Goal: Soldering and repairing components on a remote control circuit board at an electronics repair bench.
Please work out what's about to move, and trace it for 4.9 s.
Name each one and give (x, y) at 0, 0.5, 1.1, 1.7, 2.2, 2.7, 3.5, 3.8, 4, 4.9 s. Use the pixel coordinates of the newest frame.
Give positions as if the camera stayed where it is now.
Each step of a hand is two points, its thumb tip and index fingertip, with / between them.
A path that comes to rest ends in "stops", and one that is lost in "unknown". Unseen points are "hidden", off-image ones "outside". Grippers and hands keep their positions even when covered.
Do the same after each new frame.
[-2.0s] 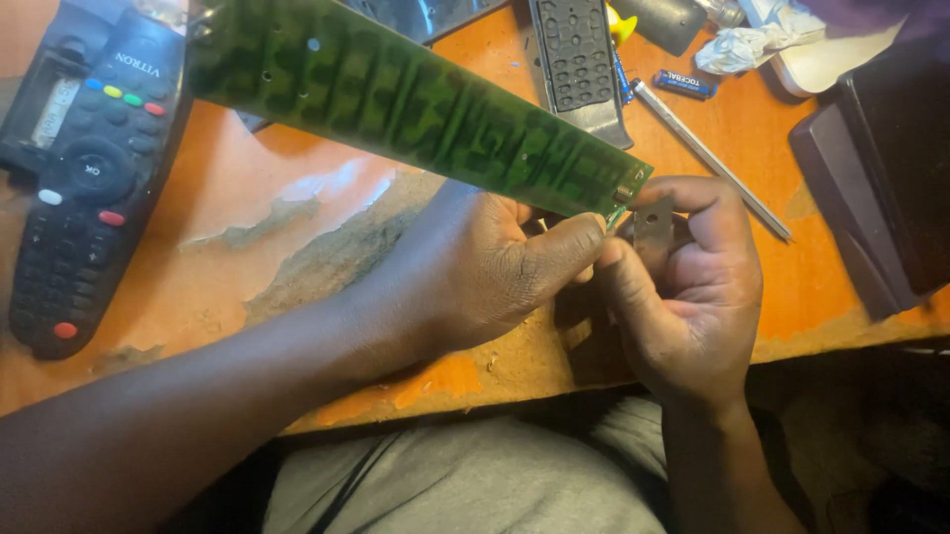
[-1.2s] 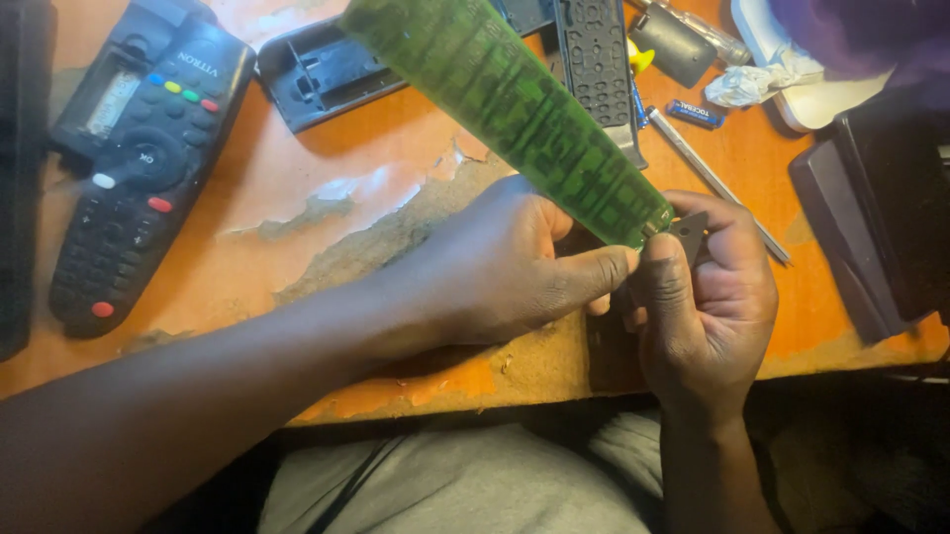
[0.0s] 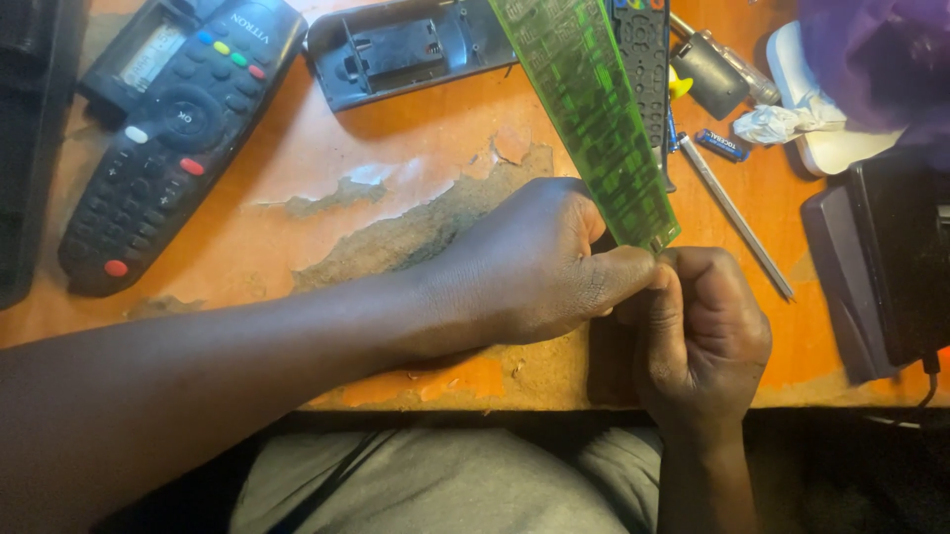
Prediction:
left hand: (648, 269)/(577, 303) (652, 266)/(563, 278) (651, 266)/(565, 270) (637, 259)/(569, 264) (640, 263)/(562, 264) (654, 262)/(573, 300) (646, 260)/(580, 303) (637, 256)/(569, 287) (646, 260)/(557, 274) (647, 261)/(554, 264)

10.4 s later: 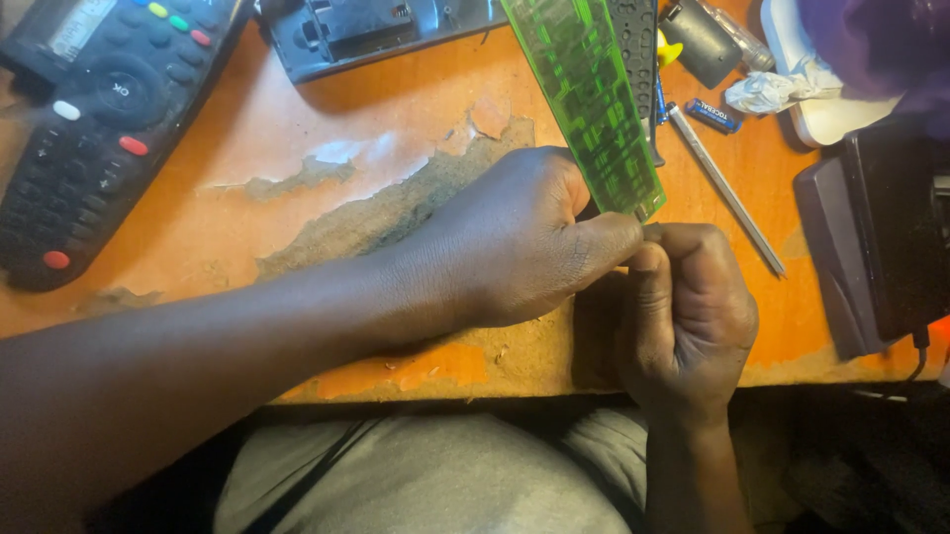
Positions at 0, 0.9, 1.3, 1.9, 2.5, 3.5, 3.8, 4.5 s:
green circuit board: (583, 101) (585, 101) (589, 101) (584, 102) (585, 100) (547, 47) (558, 60) (530, 116)
metal utility blade: hidden hidden hidden (650, 232) (660, 229) (649, 262) (651, 252) (743, 253)
left hand: (630, 235)/(544, 239) (629, 238)/(541, 255) (628, 237)/(542, 255) (633, 237)/(539, 255) (638, 240)/(540, 249) (588, 231)/(556, 278) (598, 248)/(547, 284) (647, 297)/(659, 311)
right hand: (648, 250)/(631, 257) (650, 247)/(634, 262) (639, 248)/(626, 261) (643, 243)/(634, 256) (649, 240)/(640, 254) (604, 258)/(656, 188) (596, 253)/(632, 192) (681, 285)/(708, 240)

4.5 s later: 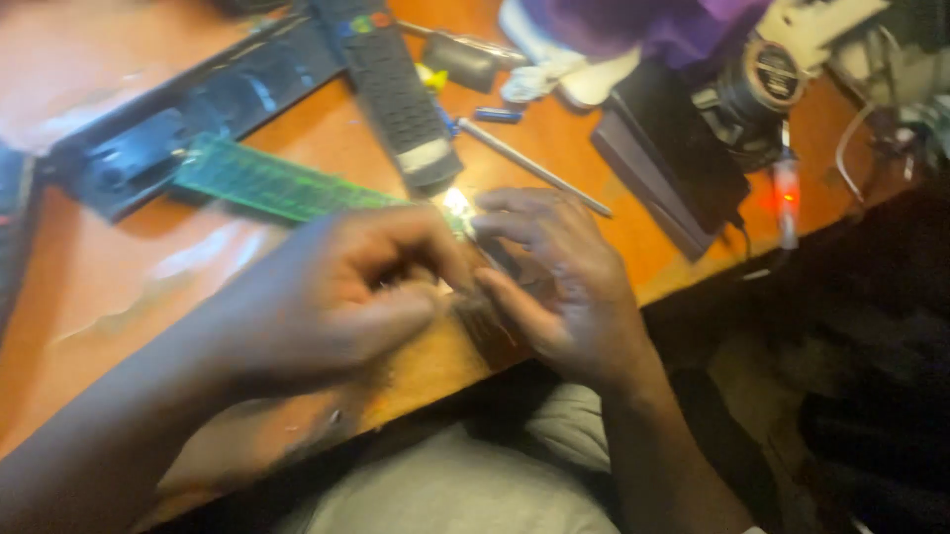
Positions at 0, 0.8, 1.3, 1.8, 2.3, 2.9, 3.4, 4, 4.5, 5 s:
green circuit board: (312, 193) (312, 193) (312, 193) (312, 193) (312, 193) (312, 193) (312, 193) (312, 193) (231, 181) (227, 174)
metal utility blade: (478, 237) (431, 233) stops
soldering iron with red light: (787, 193) (811, 187) (680, 269) (542, 269) (555, 254) (601, 267) (608, 299) (615, 332) (604, 335) (600, 322)
thin solder wire: hidden hidden hidden (459, 282) (476, 275) (441, 260) (404, 244) (421, 235) (415, 250) (416, 228)
left hand: (433, 298)/(446, 305) (350, 249)/(407, 241) (372, 197)/(392, 197) (462, 306)/(458, 258) (446, 285)/(439, 298) (419, 255)/(429, 225) (420, 247)/(440, 246) (417, 238)/(421, 242) (423, 241)/(421, 249) (412, 221)/(416, 220)
right hand: (481, 272)/(485, 229) (821, 164)/(810, 175) (666, 302)/(635, 297) (479, 300)/(484, 282) (501, 279)/(502, 281) (605, 311)/(613, 291) (772, 378)/(785, 402) (641, 340)/(636, 315) (624, 344)/(620, 320) (615, 336)/(610, 307)

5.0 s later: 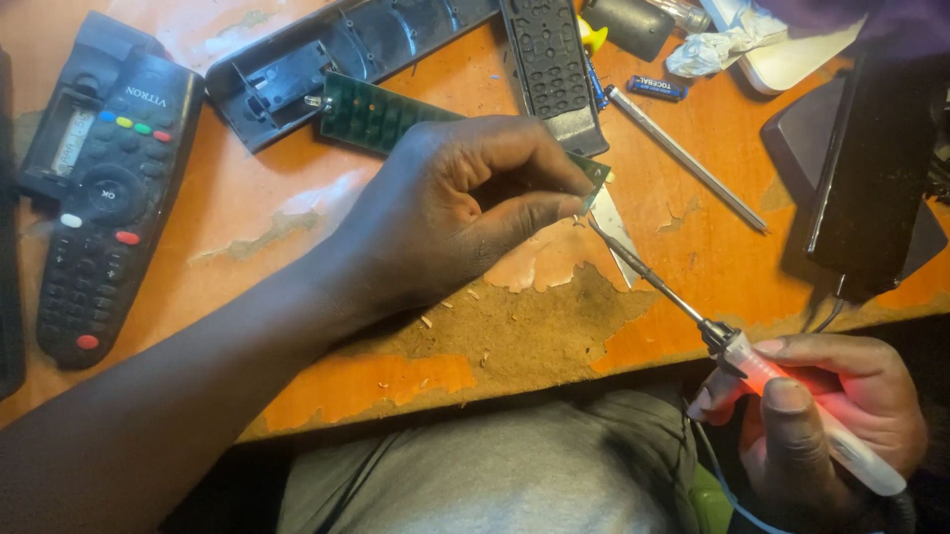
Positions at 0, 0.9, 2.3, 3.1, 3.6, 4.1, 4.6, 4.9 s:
green circuit board: (404, 125) (403, 116) (401, 119) (399, 115) (388, 116) stops
soldering iron with red light: (747, 360) (746, 336) (731, 347) (731, 338) (744, 332) (760, 320) stops
thin solder wire: (582, 218) (586, 203) (575, 209) (578, 198) (574, 190) stops
left hand: (580, 209)/(585, 209) (588, 199)/(587, 190) (582, 204)/(575, 205) (577, 196)/(571, 196) (572, 186)/(566, 182) (577, 186)/(566, 188) stops
right hand: (779, 390)/(767, 348) (768, 353)/(769, 327) (726, 376)/(718, 342) (723, 369)/(707, 339) (753, 354)/(748, 323) (791, 343)/(787, 312) (804, 338)/(789, 308) (794, 338)/(796, 309)

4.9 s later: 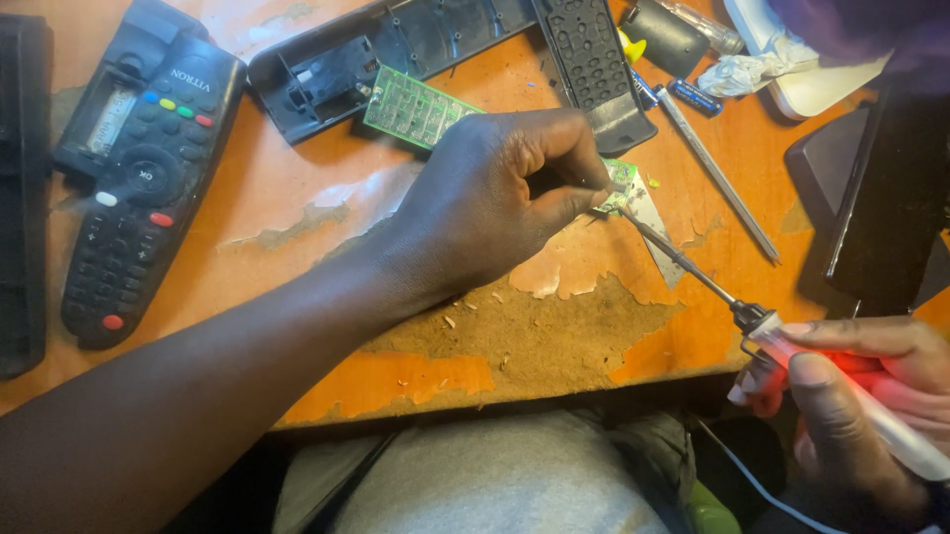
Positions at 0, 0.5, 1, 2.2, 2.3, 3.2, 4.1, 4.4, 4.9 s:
soldering iron with red light: (778, 341) (763, 360) (758, 363) (761, 359) stops
right hand: (812, 359)/(813, 330) (760, 382)/(767, 350) (760, 385)/(764, 344) (758, 386)/(770, 344) (760, 385)/(771, 350) (760, 376)/(780, 352) (760, 380)/(751, 346) (770, 373)/(780, 341) (775, 373)/(770, 341)

